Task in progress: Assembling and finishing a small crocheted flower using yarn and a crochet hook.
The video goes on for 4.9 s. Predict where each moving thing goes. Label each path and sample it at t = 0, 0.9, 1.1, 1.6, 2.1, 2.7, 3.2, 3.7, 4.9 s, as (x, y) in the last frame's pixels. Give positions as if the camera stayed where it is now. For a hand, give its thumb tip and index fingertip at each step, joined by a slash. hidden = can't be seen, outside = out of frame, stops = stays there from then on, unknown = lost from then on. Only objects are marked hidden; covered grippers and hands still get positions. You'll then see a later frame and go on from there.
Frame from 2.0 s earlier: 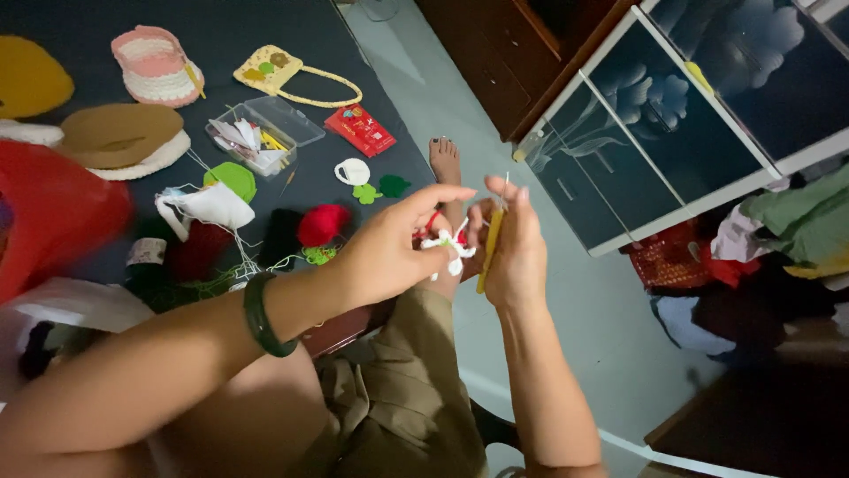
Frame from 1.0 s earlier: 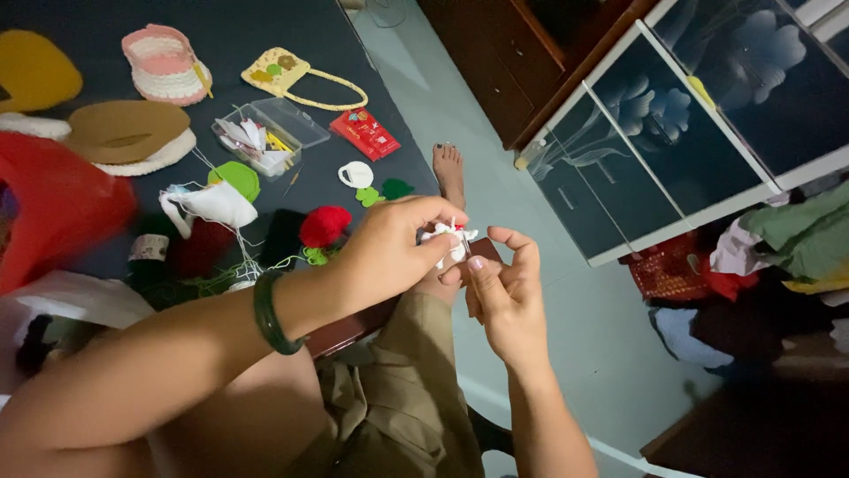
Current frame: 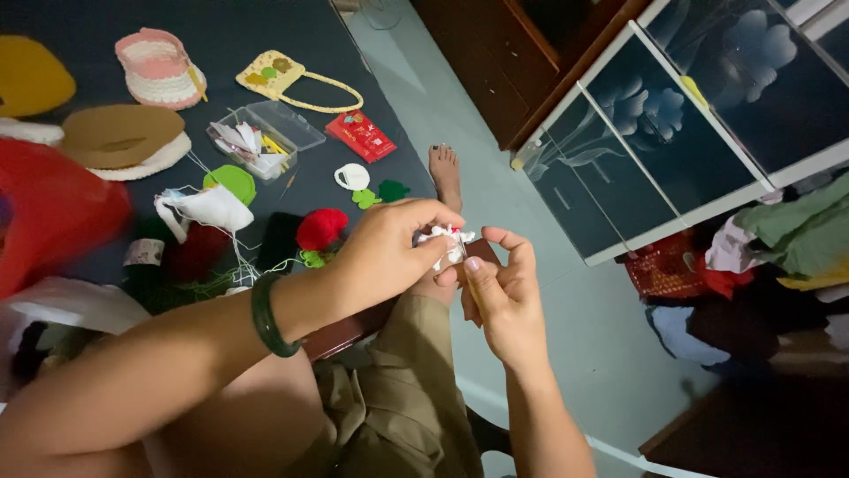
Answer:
small white crocheted flower with red and green yarn: (451, 244) (442, 236) (445, 241) (489, 304) (483, 306) (457, 277) (454, 276) (442, 279) (435, 283)
yellow-handled crochet hook: (471, 281) (463, 251) (468, 259) (512, 299) (510, 305) (486, 282) (482, 279) (476, 282) (475, 288)
left hand: (445, 238)/(459, 221) (440, 238)/(454, 210) (430, 248)/(454, 184) (446, 265)/(470, 244) (450, 276)/(469, 255) (467, 254)/(477, 261) (440, 264)/(446, 278) (430, 267)/(421, 274) (422, 263)/(408, 272)
right hand: (472, 262)/(482, 236) (464, 258)/(471, 220) (469, 264)/(463, 228) (516, 303)/(510, 278) (514, 309)/(501, 289) (493, 291)/(472, 265) (490, 285)/(467, 259) (484, 290)/(463, 271) (472, 288)/(446, 277)

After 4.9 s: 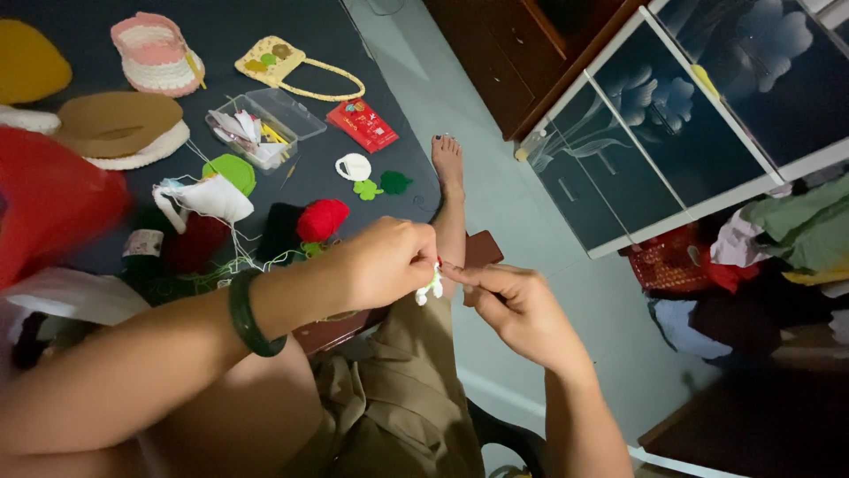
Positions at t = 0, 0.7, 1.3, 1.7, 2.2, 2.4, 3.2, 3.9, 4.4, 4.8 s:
small white crocheted flower with red and green yarn: (432, 281) (472, 242) (469, 255) (477, 236) (459, 244) (464, 240) (455, 274) (475, 234) (461, 256) (455, 273)
yellow-handled crochet hook: (474, 287) (480, 273) (481, 275) (474, 263) (470, 274) (472, 275) (478, 278) (473, 290) (492, 262) (491, 279)
left hand: (420, 261)/(405, 269) (456, 236)/(438, 260) (450, 247)/(454, 250) (459, 240)/(459, 247) (436, 243)/(453, 243) (444, 246)/(452, 246) (455, 281)/(458, 279) (464, 237)/(485, 215) (449, 253)/(468, 237) (445, 276)/(455, 275)
right hand: (470, 288)/(443, 276) (478, 279)/(469, 273) (482, 281)/(477, 255) (477, 275)/(480, 245) (487, 276)/(470, 247) (499, 280)/(467, 247) (489, 289)/(465, 255) (482, 261)/(482, 230) (491, 272)/(504, 248) (493, 283)/(488, 277)

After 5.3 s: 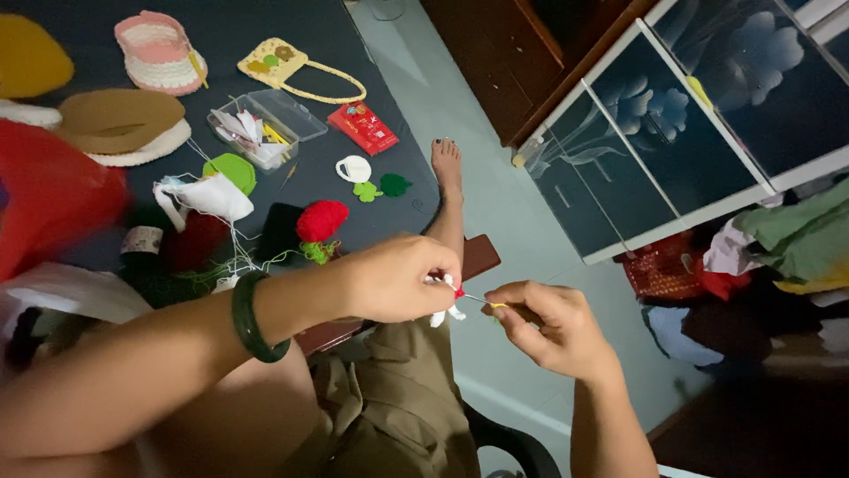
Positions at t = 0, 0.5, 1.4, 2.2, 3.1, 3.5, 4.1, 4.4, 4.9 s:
small white crocheted flower with red and green yarn: (447, 299) (464, 296) (452, 292) (444, 284) (474, 243) (468, 247) (458, 276) (457, 275) (476, 233)
yellow-handled crochet hook: (496, 304) (493, 292) (492, 302) hidden (482, 269) (487, 275) (481, 278) (478, 280) (472, 283)
left hand: (442, 295)/(441, 304) (455, 288)/(455, 293) (449, 274)/(435, 282) (447, 265)/(446, 266) (453, 240)/(450, 248) (445, 243)/(446, 246) (440, 261)/(439, 266) (448, 269)/(439, 269) (463, 239)/(437, 266)
right hand: (502, 302)/(487, 305) (493, 295)/(474, 273) (498, 301)/(470, 284) (488, 298)/(464, 286) (489, 279)/(482, 251) (487, 285)/(495, 253) (505, 292)/(475, 271) (505, 297)/(472, 272) (478, 274)/(475, 251)

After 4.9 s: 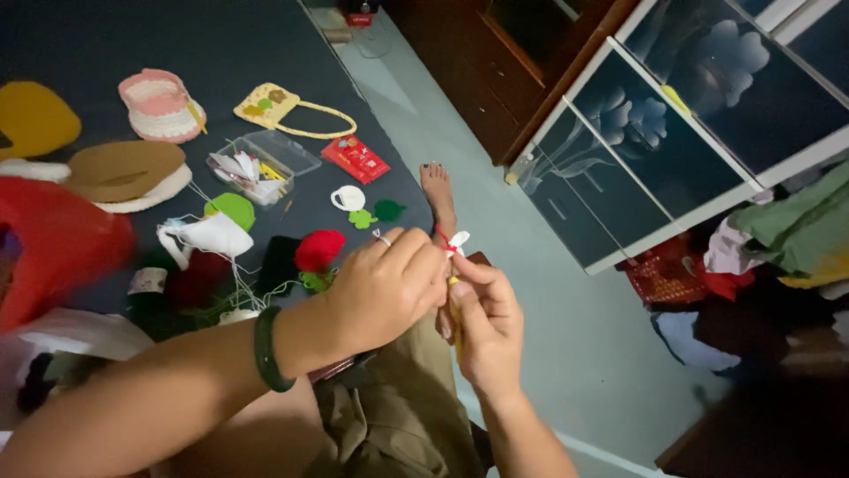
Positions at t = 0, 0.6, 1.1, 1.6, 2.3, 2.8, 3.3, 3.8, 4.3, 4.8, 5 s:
small white crocheted flower with red and green yarn: (454, 247) (442, 281) (445, 304) (443, 298) (445, 273) (441, 247) (437, 260) (428, 284) (429, 291) stops
yellow-handled crochet hook: (455, 295) (464, 301) (471, 307) (469, 304) (472, 307) (461, 265) (465, 276) (458, 293) (461, 304) stops
left hand: (440, 254)/(418, 281) (429, 276)/(418, 281) (430, 293)/(427, 290) (426, 288)/(453, 276) (436, 258)/(467, 255) (435, 247)/(454, 221) (431, 262)/(451, 237) (426, 288)/(442, 279) (424, 295)/(446, 289) stops
right hand: (460, 286)/(455, 265) (490, 298)/(453, 280) (484, 313)/(457, 295) (484, 310)/(453, 287) (470, 290)/(458, 259) (464, 270)/(466, 250) (464, 280)/(469, 266) (464, 299)/(453, 294) (471, 309)/(459, 306) (474, 310)/(460, 315) (474, 317)/(462, 317)

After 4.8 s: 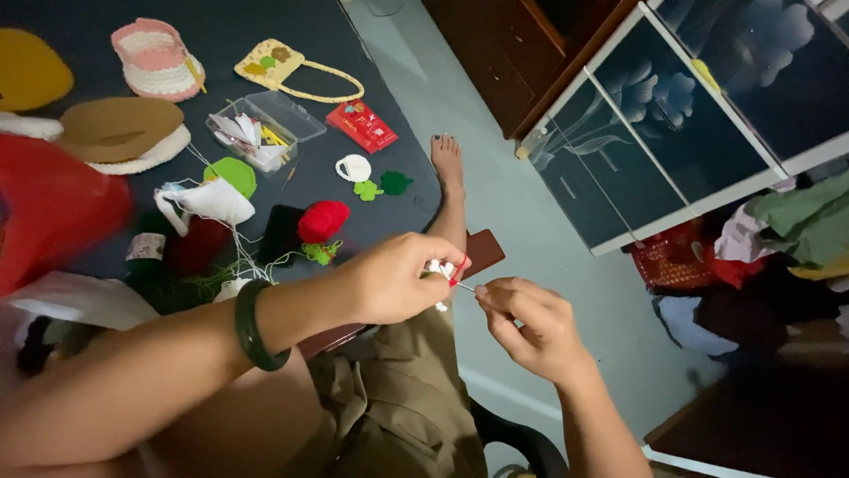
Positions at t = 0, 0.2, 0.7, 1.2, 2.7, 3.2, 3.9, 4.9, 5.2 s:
small white crocheted flower with red and green yarn: (443, 276) (445, 278) (445, 281) (457, 291) (446, 280) (463, 244) (481, 224) stops
yellow-handled crochet hook: (474, 289) (476, 295) (477, 303) (489, 289) hidden hidden (481, 257) (477, 262) (480, 266)
left hand: (440, 278)/(463, 269) (439, 280)/(465, 269) (436, 290)/(460, 285) (454, 285)/(458, 279) (446, 256)/(435, 266) (451, 239)/(456, 245) (459, 219)/(472, 212) (460, 244)/(470, 227) (451, 235)/(461, 232)
right hand: (489, 296)/(474, 300) (488, 302)/(476, 302) (490, 311)/(481, 314) (490, 299)/(476, 273) (486, 298)/(465, 277) (487, 281)/(470, 251) (482, 259)/(488, 226) (478, 267)/(484, 232) (485, 269)/(479, 239)

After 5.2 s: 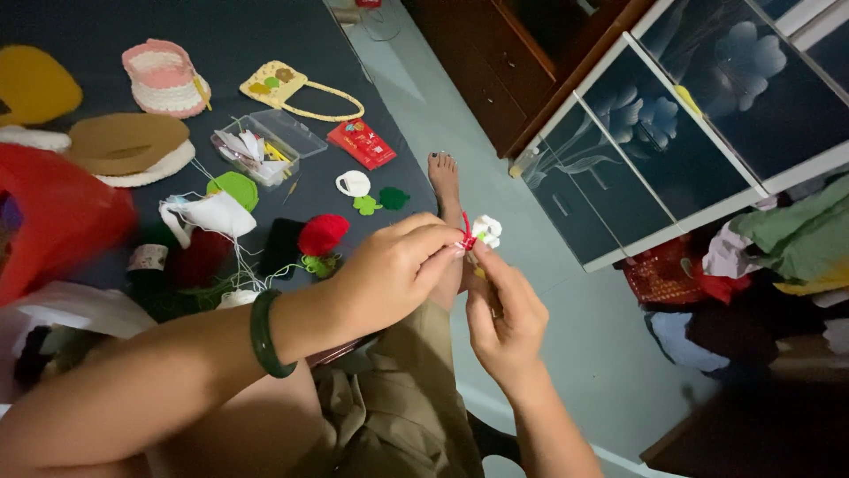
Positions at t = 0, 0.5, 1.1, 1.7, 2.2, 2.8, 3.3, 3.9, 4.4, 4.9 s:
small white crocheted flower with red and green yarn: (478, 236) (468, 269) (475, 305) (459, 297) (468, 262) (463, 257) (445, 290) (442, 284) (445, 287) (436, 290)
yellow-handled crochet hook: (480, 275) (485, 284) hidden hidden (478, 304) (473, 268) (461, 287) (467, 284) (474, 284) (466, 293)
left hand: (453, 246)/(462, 243) (451, 258)/(438, 271) (448, 296)/(441, 299) (454, 276)/(464, 268) (452, 256)/(471, 252) (443, 249)/(460, 239) (434, 273)/(445, 274) (438, 290)/(444, 280) (453, 276)/(461, 278) (435, 282)/(439, 291)
right hand: (485, 279)/(480, 249) (496, 296)/(477, 262) (496, 308)/(469, 281) (485, 308)/(462, 280) (483, 288)/(478, 250) (471, 272)/(484, 248) (466, 289)/(465, 285) (475, 294)/(469, 301) (479, 294)/(476, 288) (476, 302)/(470, 299)

